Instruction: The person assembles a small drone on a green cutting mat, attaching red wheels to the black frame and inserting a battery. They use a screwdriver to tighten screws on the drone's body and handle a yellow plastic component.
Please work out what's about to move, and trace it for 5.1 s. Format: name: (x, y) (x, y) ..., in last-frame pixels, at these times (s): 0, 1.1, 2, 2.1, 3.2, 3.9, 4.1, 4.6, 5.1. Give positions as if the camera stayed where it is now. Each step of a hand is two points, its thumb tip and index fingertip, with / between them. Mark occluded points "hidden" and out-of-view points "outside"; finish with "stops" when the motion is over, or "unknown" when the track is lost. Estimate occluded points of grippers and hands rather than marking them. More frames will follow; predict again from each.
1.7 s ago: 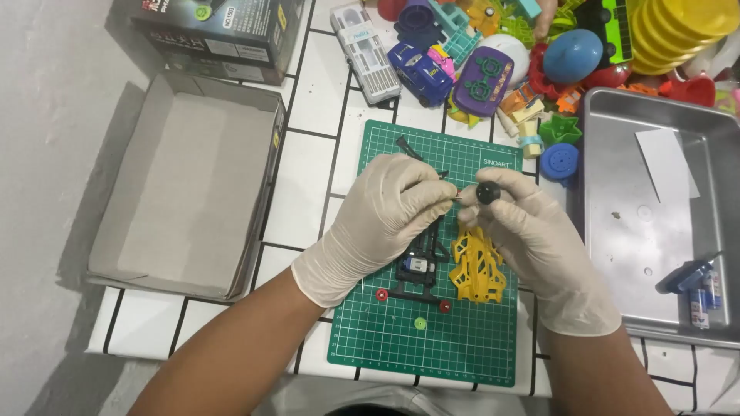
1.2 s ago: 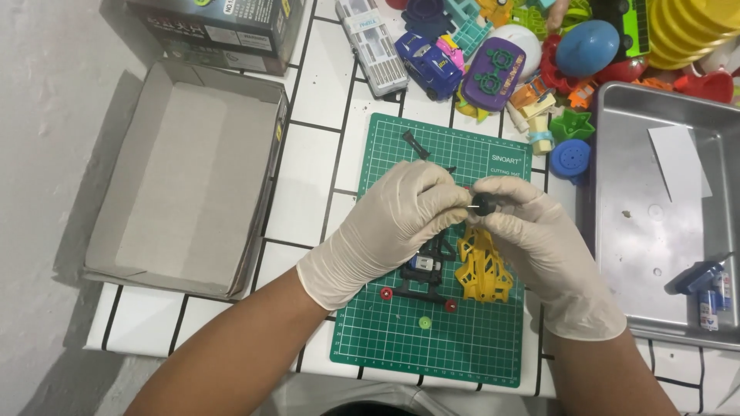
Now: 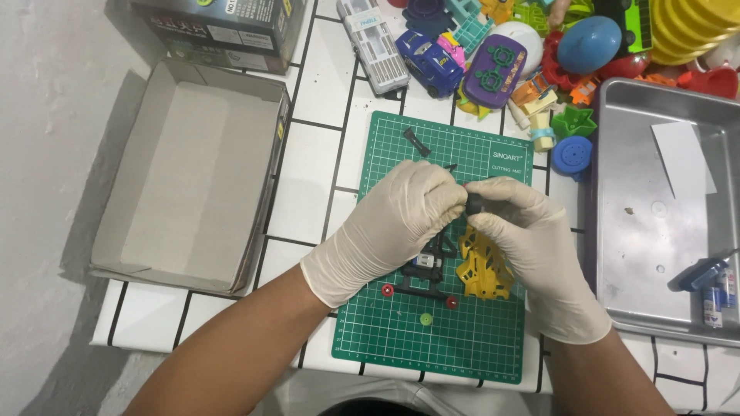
black toy car chassis with red rollers: (425, 248) (425, 248) (425, 248) (425, 248) (427, 238) (419, 235) (412, 229) (398, 231) (395, 241)
small black wheel: (474, 205) (492, 185) (505, 175) (504, 174) (543, 181) (563, 179) (570, 180) (565, 183) (561, 187)
thin metal axle: hidden (464, 186) (473, 179) (471, 178) (498, 170) (519, 164) (534, 165) (525, 167) (520, 169)
left hand: (471, 200)/(450, 205) (449, 183)/(447, 189) (446, 179)/(449, 187) (446, 176)/(449, 185) (433, 211)/(447, 186) (415, 203)/(426, 174) (402, 201)/(410, 170) (378, 217)/(377, 179) (369, 241)/(363, 200)
right hand: (466, 214)/(471, 190) (490, 193)/(495, 164) (524, 183)/(505, 161) (529, 182)/(508, 169) (524, 178)/(531, 154) (545, 172)/(552, 151) (551, 166)/(557, 145) (546, 173)/(552, 155) (542, 173)/(547, 156)

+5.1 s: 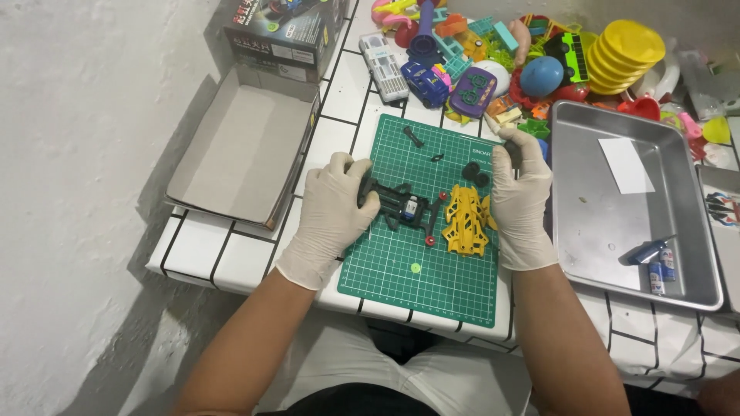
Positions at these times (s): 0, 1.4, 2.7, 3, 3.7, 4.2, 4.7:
black toy car chassis with red rollers: (392, 201) (390, 208) (402, 211) stops
small black wheel: (512, 154) (517, 153) (432, 281) (436, 269) (428, 263) (426, 260) (423, 260)
thin metal axle: (483, 141) (485, 141) (425, 255) (427, 242) (421, 237) stops
left hand: (372, 197)/(369, 166) (419, 273)/(413, 262) (416, 186)/(412, 192) (419, 187)/(414, 192) stops
right hand: (499, 144)/(501, 130) (504, 142)/(504, 127) (429, 284)/(433, 271) (435, 267)/(438, 254) (426, 256)/(433, 251) (422, 253)/(431, 248) (420, 255)/(426, 251)

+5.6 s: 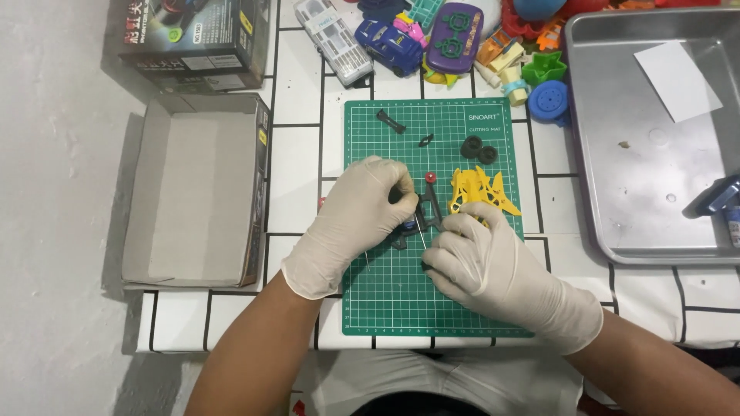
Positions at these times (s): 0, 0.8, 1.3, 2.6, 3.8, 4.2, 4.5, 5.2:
black toy car chassis with red rollers: (402, 228) (401, 226) (401, 228) (401, 229) (415, 179) (412, 174) (418, 174) (421, 179)
small black wheel: (429, 265) (427, 252) (427, 252) (429, 250) (466, 141) (463, 138) (467, 138) (468, 144)
thin metal axle: (421, 232) (418, 223) (417, 225) (419, 224) (424, 143) (425, 139) (430, 142) (432, 148)
left hand: (414, 198)/(409, 202) (414, 197)/(412, 201) (412, 201)/(408, 205) (411, 201)/(406, 207) (402, 154)/(397, 129) (401, 145)/(399, 124) (402, 146)/(403, 128) (406, 148)/(403, 134)
right hand: (428, 272)/(437, 262) (427, 257)/(431, 247) (430, 256)/(432, 246) (431, 251)/(433, 242) (459, 146)/(470, 120) (458, 138)/(462, 122) (458, 148)/(464, 126) (462, 151)/(471, 126)

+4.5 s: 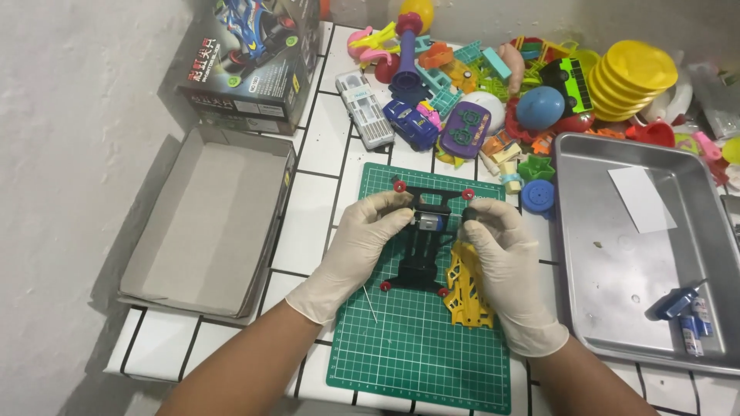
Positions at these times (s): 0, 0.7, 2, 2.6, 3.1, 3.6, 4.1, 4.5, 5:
black toy car chassis with red rollers: (423, 239) (425, 244) (428, 246) (426, 251) (424, 247) (423, 247) (419, 263) (437, 238) (411, 218)
small black wheel: (469, 216) (470, 221) (462, 223) (460, 227) (456, 221) (457, 223) (470, 225) (481, 228) (450, 241)
thin metal axle: (437, 213) (438, 219) (435, 219) (436, 224) (432, 218) (433, 219) (438, 237) (471, 207) (454, 211)
small light green gear: hidden (414, 217) (417, 219) (416, 219) (416, 219) (416, 218) (438, 209) (457, 201) (444, 195)
left hand: (415, 213)/(415, 197) (417, 215)/(415, 202) (423, 222)/(421, 207) (425, 224)/(422, 209) (421, 222)/(416, 204) (419, 221)/(415, 202) (429, 237)/(424, 215) (404, 219)/(413, 180) (445, 245)/(420, 170)
right hand: (461, 223)/(468, 205) (464, 227)/(474, 206) (452, 232)/(460, 209) (458, 234)/(459, 219) (466, 229)/(471, 191) (463, 243)/(482, 184) (448, 249)/(449, 207) (485, 218)/(484, 191) (457, 233)/(458, 221)

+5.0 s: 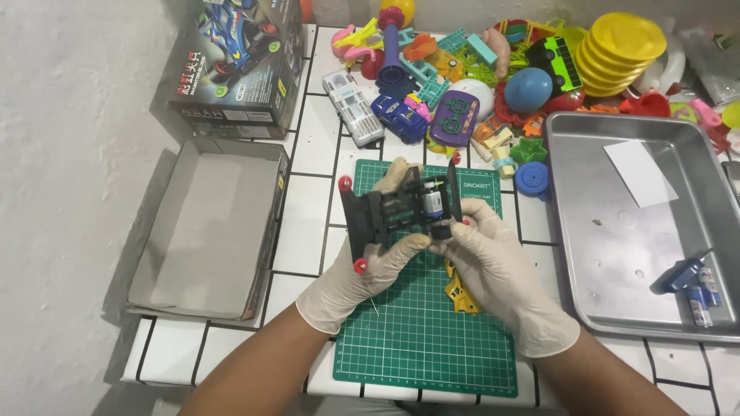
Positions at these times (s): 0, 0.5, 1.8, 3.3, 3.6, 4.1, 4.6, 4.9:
thin metal axle: (443, 200) hidden (399, 244) (402, 248) (402, 250) (401, 251) (401, 251) (410, 246)
small light green gear: (431, 185) (427, 207) (413, 236) (418, 243) (417, 244) (415, 245) (415, 246) (424, 239)
small black wheel: hidden (478, 218) (459, 216) (439, 239) (436, 240) (433, 243) (433, 244) (439, 233)
left hand: (434, 234)/(404, 162) (424, 230)/(400, 167) (383, 198)/(416, 185) (405, 206)/(423, 197) (410, 210)/(422, 201) (408, 213)/(419, 205) (408, 213)/(417, 205) (409, 204)/(423, 198)
right hand: (448, 222)/(449, 209) (416, 244)/(421, 206) (464, 221)/(455, 199) (435, 246)/(436, 229) (433, 248)/(434, 230) (432, 250)/(432, 234) (430, 252)/(432, 236) (439, 242)/(437, 225)

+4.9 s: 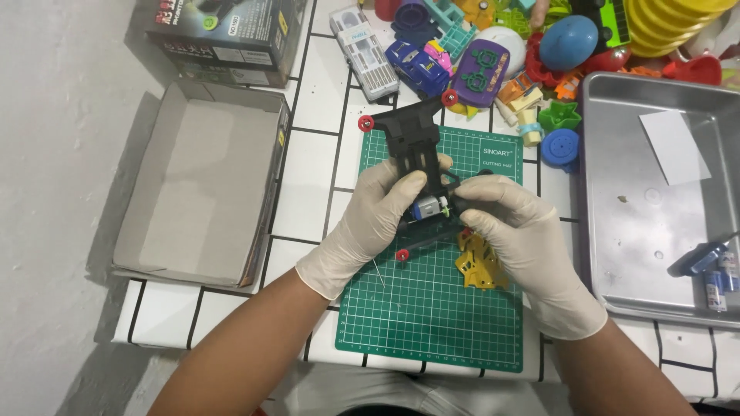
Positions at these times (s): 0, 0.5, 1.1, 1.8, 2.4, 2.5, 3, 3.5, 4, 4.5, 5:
small black wheel: (459, 205) (456, 205) (456, 207) (457, 207) (459, 208) (460, 207) (461, 207) (460, 213) (459, 214) (454, 214) (454, 219)
left hand: (434, 171)/(448, 165) (426, 176)/(429, 167) (435, 175)/(434, 166) (441, 183)/(442, 174) (440, 185)/(444, 175) (441, 184)/(445, 174) (438, 184)/(442, 176) (439, 183)/(441, 176) (438, 183)/(439, 177) (433, 181)/(437, 175) (422, 187)/(439, 166)
right hand: (459, 215)/(459, 195) (483, 203)/(476, 183) (484, 214)/(470, 191) (459, 218)/(459, 189) (460, 216)/(458, 192) (460, 215)/(456, 193) (463, 213)/(456, 196) (473, 207)/(465, 179) (473, 213)/(456, 189) (556, 200)/(532, 208) (698, 282)/(720, 287)

